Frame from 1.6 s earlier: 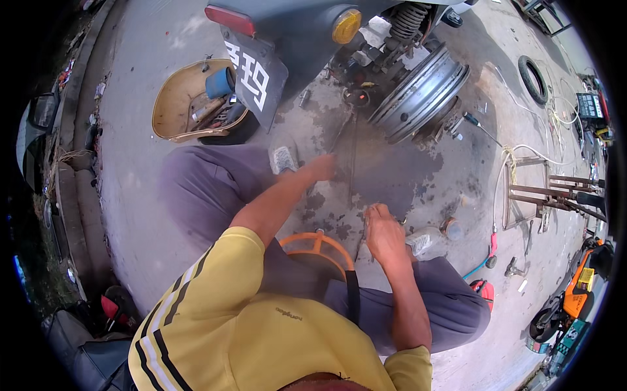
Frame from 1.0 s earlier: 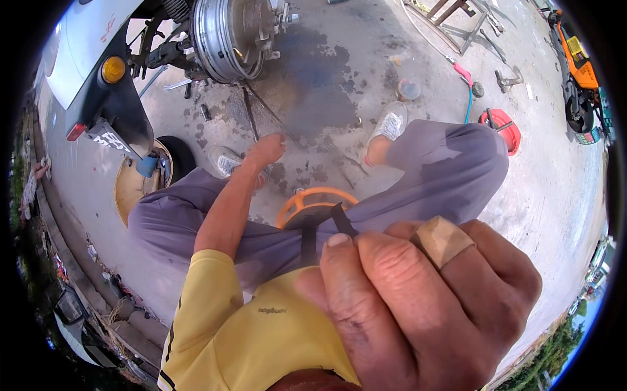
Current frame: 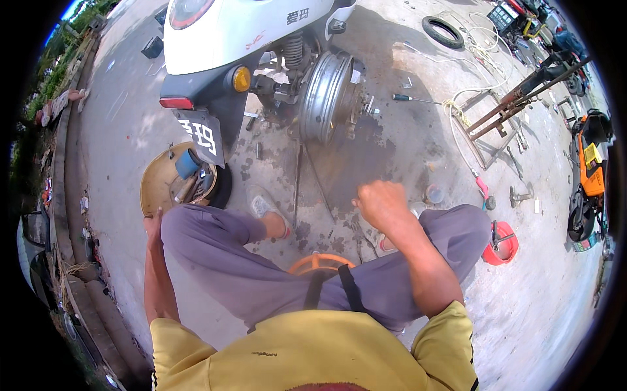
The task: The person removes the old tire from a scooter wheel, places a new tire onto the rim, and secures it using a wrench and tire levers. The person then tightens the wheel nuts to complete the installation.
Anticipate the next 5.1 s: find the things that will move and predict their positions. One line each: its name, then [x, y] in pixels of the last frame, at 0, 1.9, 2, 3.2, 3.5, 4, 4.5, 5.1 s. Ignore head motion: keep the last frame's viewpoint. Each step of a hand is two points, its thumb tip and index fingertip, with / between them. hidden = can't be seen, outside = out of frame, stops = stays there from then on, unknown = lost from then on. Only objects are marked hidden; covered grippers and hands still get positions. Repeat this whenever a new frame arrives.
tan plastic tool tub: [176, 180] [184, 118] [189, 117] [245, 110] stops
new black scooter tire: [218, 186] [218, 186] [218, 186] [124, 237] [78, 238] [323, 162] [371, 177] [366, 165]
left hand: [160, 208]/[155, 213] [199, 135]/[204, 135] [204, 133]/[207, 135] [93, 281]/[102, 266] [64, 341]/[66, 307] [175, 151]/[242, 170] [298, 123]/[326, 144] [287, 116]/[317, 130]
right hand: [358, 202]/[366, 201] [375, 203]/[375, 193] [378, 205]/[378, 196] [331, 207]/[334, 181] [333, 199]/[347, 147] [447, 166]/[408, 153] [451, 184]/[429, 181] [452, 178]/[430, 173]

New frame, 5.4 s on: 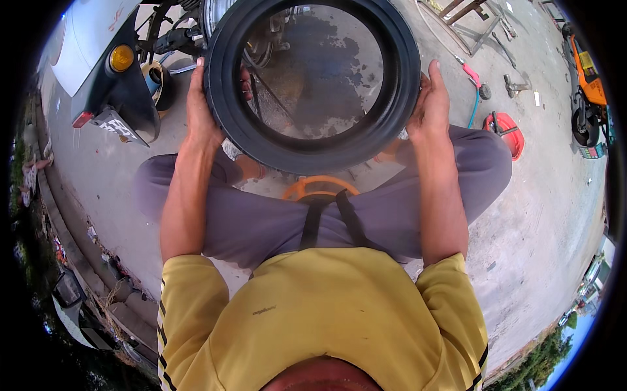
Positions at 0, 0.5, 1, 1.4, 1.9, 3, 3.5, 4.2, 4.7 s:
new black scooter tire: [312, 74] [316, 72] [304, 71] [305, 70] [303, 69] [306, 70] [301, 75] [301, 78] [296, 80]
left hand: [199, 63]/[240, 62] [198, 67]/[242, 67] [173, 75]/[221, 65] [171, 78]/[220, 67] [170, 80]/[220, 67] [170, 79]/[224, 64] [163, 74]/[214, 58] [158, 73]/[214, 55] [152, 76]/[208, 55]
right hand: [433, 63]/[401, 63] [437, 65]/[401, 63] [432, 58]/[392, 58] [433, 57]/[394, 57] [429, 59]/[391, 58] [428, 62]/[390, 58] [432, 58]/[389, 60] [424, 66]/[386, 65] [413, 70]/[381, 70]

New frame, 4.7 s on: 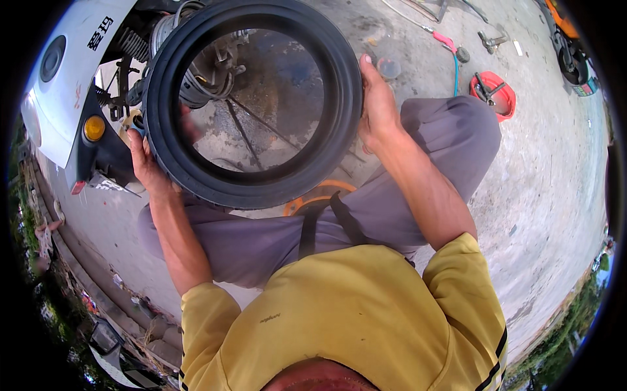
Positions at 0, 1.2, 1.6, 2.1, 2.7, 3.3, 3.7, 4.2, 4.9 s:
new black scooter tire: [253, 102] [223, 44] [220, 48] [208, 66] [203, 72] [198, 66] stops
left hand: [125, 134]/[169, 100] [172, 65]/[132, 45] [212, 76]/[160, 50] [206, 87]/[147, 70] [201, 82]/[137, 93] [192, 101]/[140, 127] [185, 104]/[137, 118] [196, 82]/[146, 104] [190, 71]/[139, 103]
right hand: [368, 55]/[337, 65] [292, 57]/[306, 48] [267, 47]/[271, 50] [258, 59]/[247, 70] [260, 60]/[250, 68] [255, 55]/[253, 63] [250, 33]/[248, 43] [249, 45]/[244, 57] [250, 40]/[241, 56]

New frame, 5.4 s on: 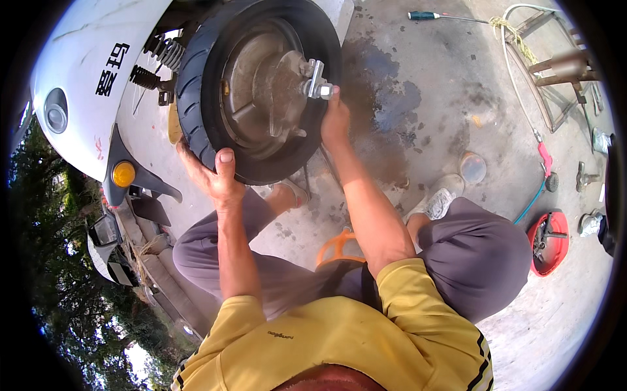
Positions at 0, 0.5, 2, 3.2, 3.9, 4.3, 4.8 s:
new black scooter tire: [259, 91] [268, 80] [257, 82] [255, 57] [268, 74] [266, 81] [268, 90]
metal tire lever: hidden hidden [423, 273] [421, 269] [443, 259] [446, 189] [444, 190]
left hand: [225, 150]/[187, 132] [214, 126]/[184, 111] [197, 71]/[170, 73] [186, 45]/[172, 47] [195, 60]/[173, 58] [198, 65]/[174, 59] [204, 72]/[177, 64]
right hand: [337, 84]/[322, 93] [353, 95]/[351, 99] [410, 263]/[415, 261] [409, 281]/[419, 284] [431, 268]/[440, 269] [443, 212]/[452, 199] [446, 210]/[451, 194]

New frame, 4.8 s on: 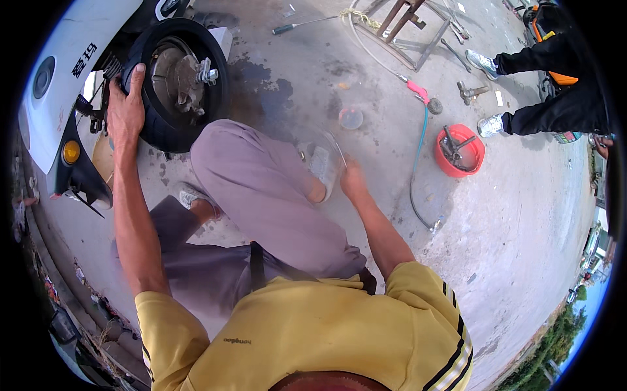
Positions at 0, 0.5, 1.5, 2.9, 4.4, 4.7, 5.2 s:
new black scooter tire: [176, 85] [170, 85] [172, 88] [171, 83] [167, 110] stops
metal tire lever: [339, 153] [386, 176] [331, 34] [228, 120] [237, 127] [244, 144] [236, 166]
left hand: [141, 65]/[116, 75] [151, 63]/[115, 75] [171, 114]/[131, 127] [185, 121]/[135, 147] [175, 149]/[144, 154] [182, 151]/[141, 156] [165, 146]/[117, 169]
right hand: [348, 169]/[346, 155] [383, 177]/[385, 175] [399, 53]/[376, 31] [240, 123]/[257, 129] [248, 127]/[264, 129] [253, 146]/[263, 147] [244, 167]/[256, 169]

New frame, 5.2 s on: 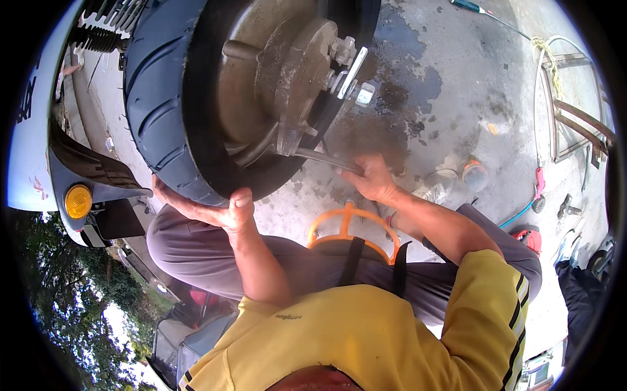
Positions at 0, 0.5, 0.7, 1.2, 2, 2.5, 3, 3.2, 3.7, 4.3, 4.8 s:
new black scooter tire: [247, 90] [262, 69] [258, 80] [251, 91] [285, 50] [285, 45] [287, 31] [292, 28] [290, 29] [286, 29] [289, 35]
metal tire lever: [328, 160] [332, 152] [316, 155] [373, 125] [325, 142] [324, 138] [391, 194] [387, 211] [388, 221] [379, 225] [368, 215]
left hand: [240, 193]/[157, 175] [252, 152]/[165, 118] [237, 146]/[160, 115] [251, 147]/[162, 107] [329, 137]/[291, 112] [327, 137]/[283, 110] [325, 114]/[270, 103] [326, 112]/[272, 99] [326, 117]/[278, 101] [326, 117]/[272, 98] [331, 126]/[275, 109]
right hand: [338, 171]/[350, 174] [347, 175]/[359, 174] [331, 170]/[339, 171] [408, 154]/[416, 139] [372, 187]/[360, 146] [357, 172]/[348, 149] [395, 234]/[403, 201] [383, 242]/[396, 215] [376, 250]/[393, 222] [370, 260]/[386, 225] [370, 244]/[380, 213]

